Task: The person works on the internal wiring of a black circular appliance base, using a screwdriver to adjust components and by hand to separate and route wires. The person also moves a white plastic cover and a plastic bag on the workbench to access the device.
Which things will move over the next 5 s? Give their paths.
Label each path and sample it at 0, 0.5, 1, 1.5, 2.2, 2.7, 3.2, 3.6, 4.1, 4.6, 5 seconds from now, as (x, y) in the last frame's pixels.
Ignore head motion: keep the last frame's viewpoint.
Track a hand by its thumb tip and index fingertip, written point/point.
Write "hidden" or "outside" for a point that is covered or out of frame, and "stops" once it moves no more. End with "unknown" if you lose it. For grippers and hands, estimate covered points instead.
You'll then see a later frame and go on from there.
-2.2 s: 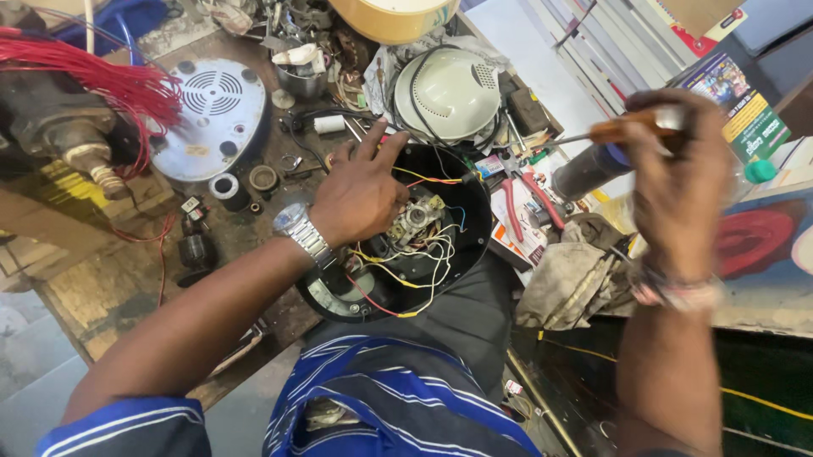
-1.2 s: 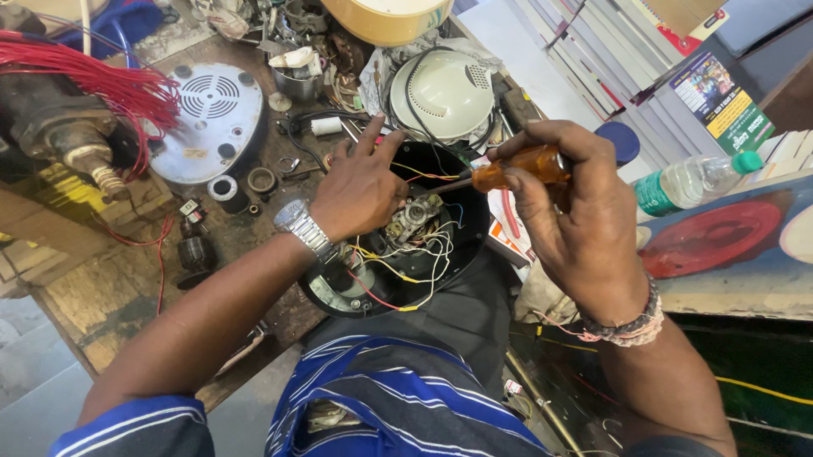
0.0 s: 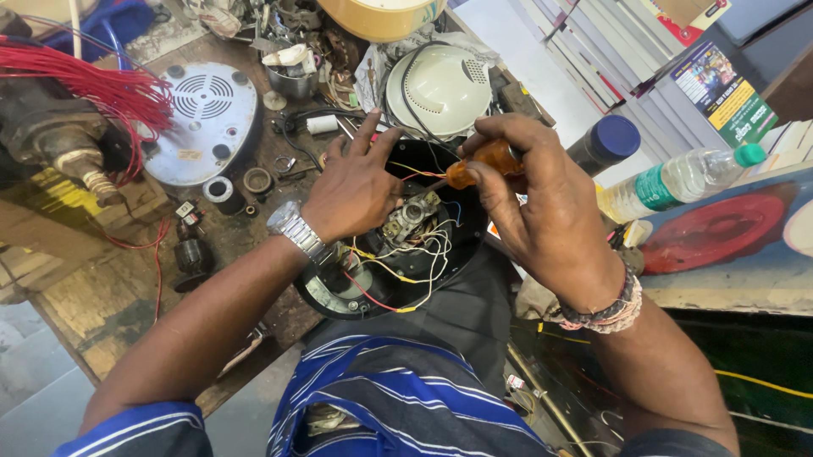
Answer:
orange-handled screwdriver: (467, 173) (452, 160) (458, 147) (457, 146) (443, 187) (461, 153) (439, 161) (429, 138) (432, 143) (439, 148) (429, 155)
left hand: (396, 207)/(393, 202) (397, 205)/(393, 199) (394, 204)/(394, 202) (392, 206)/(402, 198) (395, 209)/(398, 199) (394, 209)/(407, 196) (391, 206)/(399, 199) (393, 209)/(396, 192) (387, 209)/(398, 195) (390, 204)/(402, 197) (388, 203)/(407, 192)
right hand: (479, 176)/(490, 125) (443, 170)/(458, 93) (453, 164)/(447, 88) (436, 162)/(445, 81) (489, 395)/(517, 349) (452, 174)/(502, 87) (488, 183)/(460, 162) (383, 132)/(420, 88) (413, 172)/(393, 95) (435, 174)/(425, 110) (414, 177)/(395, 110)

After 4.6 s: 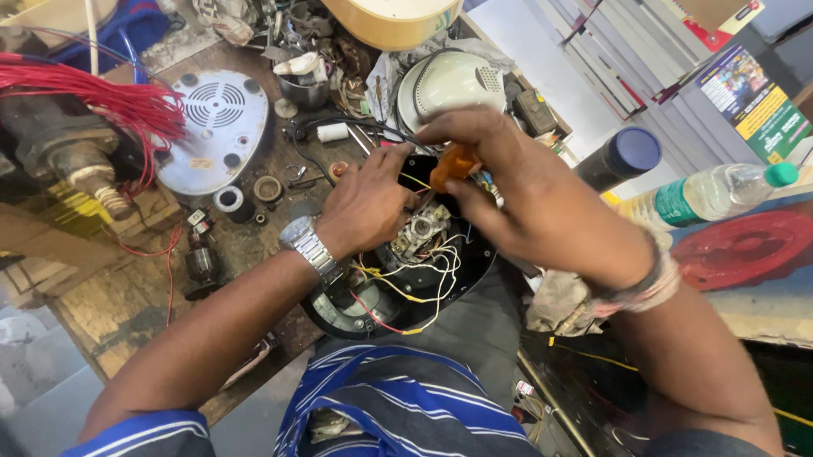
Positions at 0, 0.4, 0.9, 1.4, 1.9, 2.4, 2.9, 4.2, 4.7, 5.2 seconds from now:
left hand: (400, 215)/(412, 207) (397, 213)/(418, 201) (405, 214)/(412, 203) (400, 222)/(412, 211) (408, 212)/(411, 186) (402, 210)/(410, 182) (405, 208)/(404, 193) (401, 211)/(413, 200) (403, 209)/(414, 182) (404, 214)/(410, 195)
right hand: (443, 196)/(434, 135) (422, 200)/(403, 135) (427, 180)/(440, 110) (488, 173)/(482, 198) (469, 162)/(438, 185) (502, 200)/(483, 214) (460, 189)/(450, 204) (444, 94)/(434, 80) (415, 177)/(428, 116) (428, 200)/(401, 154)

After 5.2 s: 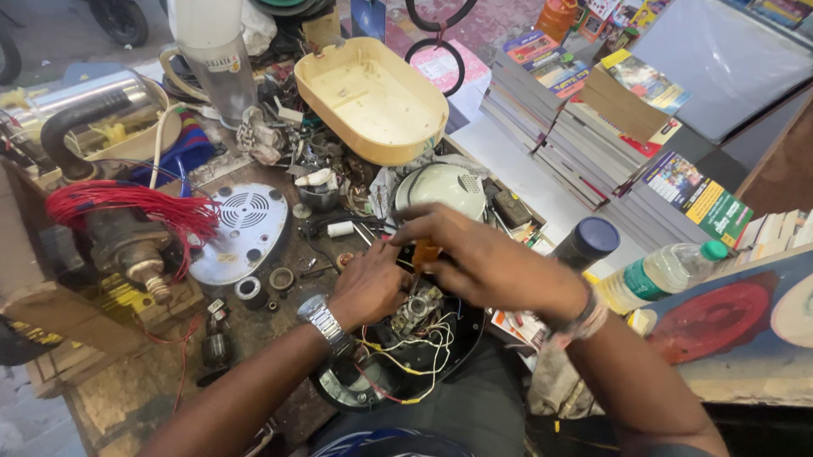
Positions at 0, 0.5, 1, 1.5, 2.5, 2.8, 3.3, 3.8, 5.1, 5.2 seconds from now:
orange-handled screwdriver: (424, 256) (430, 250) (429, 254) (430, 254) (427, 263) (427, 265) (451, 255) (481, 243) (510, 264) (507, 263)
black appliance base with motor and wires: (399, 328) (400, 327) (400, 328) (400, 328) (394, 341) (400, 333) (396, 335) (398, 320) (361, 285) (361, 283)
left hand: (403, 298)/(408, 281) (404, 298)/(405, 287) (400, 295)/(408, 285) (397, 297)/(410, 293) (394, 300)/(400, 277) (399, 296)/(409, 289) (400, 293)/(413, 280) (408, 289)/(416, 279) (316, 228)/(313, 218) (319, 240)/(316, 230)
right hand: (421, 279)/(397, 242) (416, 269)/(408, 217) (429, 276)/(416, 238) (437, 262)/(401, 239) (356, 259)/(363, 260) (411, 235)/(413, 245) (429, 209)/(428, 217) (469, 224)/(492, 184) (511, 284)/(505, 271) (502, 281)/(498, 271)

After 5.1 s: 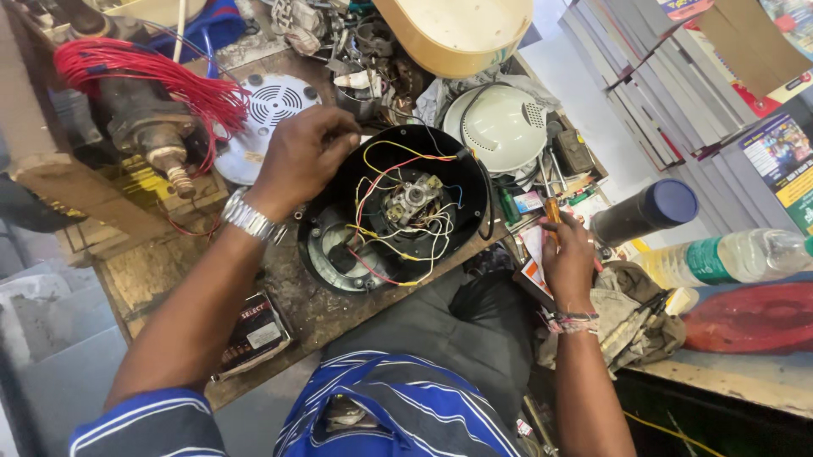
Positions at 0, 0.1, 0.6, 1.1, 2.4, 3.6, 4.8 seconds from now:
black appliance base with motor and wires: (393, 209) (393, 209) (391, 209) (383, 206) (334, 273) (350, 271) (335, 260)
off-white vented plastic cover: (497, 128) (497, 128) (497, 128) (497, 128) (497, 128) (493, 130) (487, 109)
left hand: (353, 139)/(351, 127) (355, 154)/(353, 141) (395, 317)/(402, 273) (381, 306)/(384, 277) (267, 248)/(264, 234) (283, 242)/(279, 231) (275, 226)/(269, 218)
right hand: (548, 235)/(545, 220) (541, 231)/(540, 220) (473, 222)/(452, 205) (426, 209)/(435, 214) (474, 211)/(474, 202) (507, 164)/(505, 164) (518, 145)/(527, 122)

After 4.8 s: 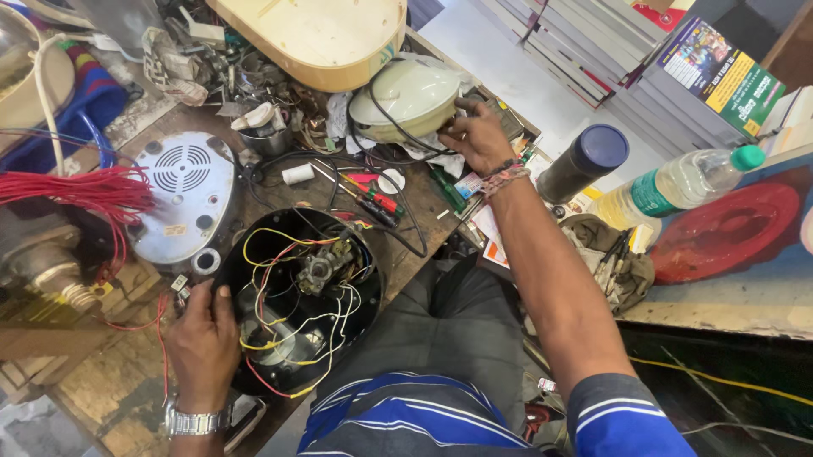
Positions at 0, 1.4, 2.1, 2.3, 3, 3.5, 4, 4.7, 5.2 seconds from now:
black appliance base with motor and wires: (299, 302) (294, 293) (313, 280) (317, 285) (318, 285) (378, 236) (397, 242) (392, 238) (385, 240)
off-white vented plastic cover: (406, 100) (414, 111) (427, 109) (431, 110) (425, 113) stops
left hand: (224, 290)/(216, 283) (222, 281)/(215, 272) (235, 271)/(228, 270) (237, 276)/(231, 272) (240, 277)/(232, 272) (296, 231)/(295, 223) (275, 224)/(273, 230) (313, 133)/(306, 117) (261, 125)/(262, 117)
right hand: (450, 125)/(452, 99) (472, 158)/(462, 144) (345, 148)/(357, 129) (372, 135)/(372, 122) (445, 109)/(449, 92) (472, 182)/(471, 168) (473, 256)/(480, 239) (442, 296)/(450, 273) (459, 282)/(465, 263)

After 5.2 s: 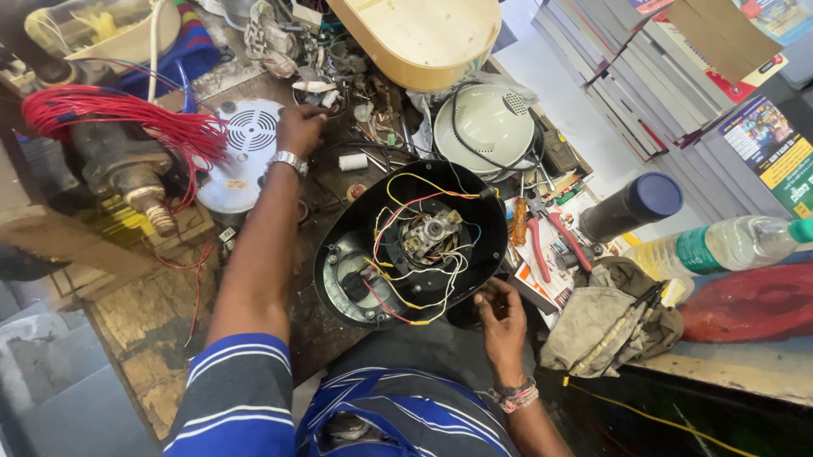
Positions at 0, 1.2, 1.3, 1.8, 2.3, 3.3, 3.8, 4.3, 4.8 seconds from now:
black appliance base with motor and wires: (412, 244) (392, 255) (394, 254) (396, 257) (397, 255) (404, 245) stops
off-white vented plastic cover: (484, 128) (480, 129) (481, 128) (481, 117) (481, 115) (621, 96) (656, 101) (684, 96) (671, 75)
crumpled printed bag: (426, 121) (426, 121) (426, 121) (426, 121) (426, 121) (426, 121) (476, 124) (408, 113) (308, 144)
left hand: (330, 109)/(332, 102) (304, 253)/(305, 230) (305, 252)/(307, 230) (312, 253)/(310, 230) (315, 249)/(313, 226) (325, 228)/(322, 215) (397, 151)/(433, 110) (351, 164)/(356, 118) (254, 201)/(234, 162)
right hand: (479, 299)/(489, 281) (502, 149)/(492, 153) (504, 145)/(493, 150) (503, 114)/(491, 116) (496, 115)/(481, 112) (641, 130)/(622, 114) (684, 142)/(655, 119) (706, 145)/(678, 121) (696, 118)/(661, 98)

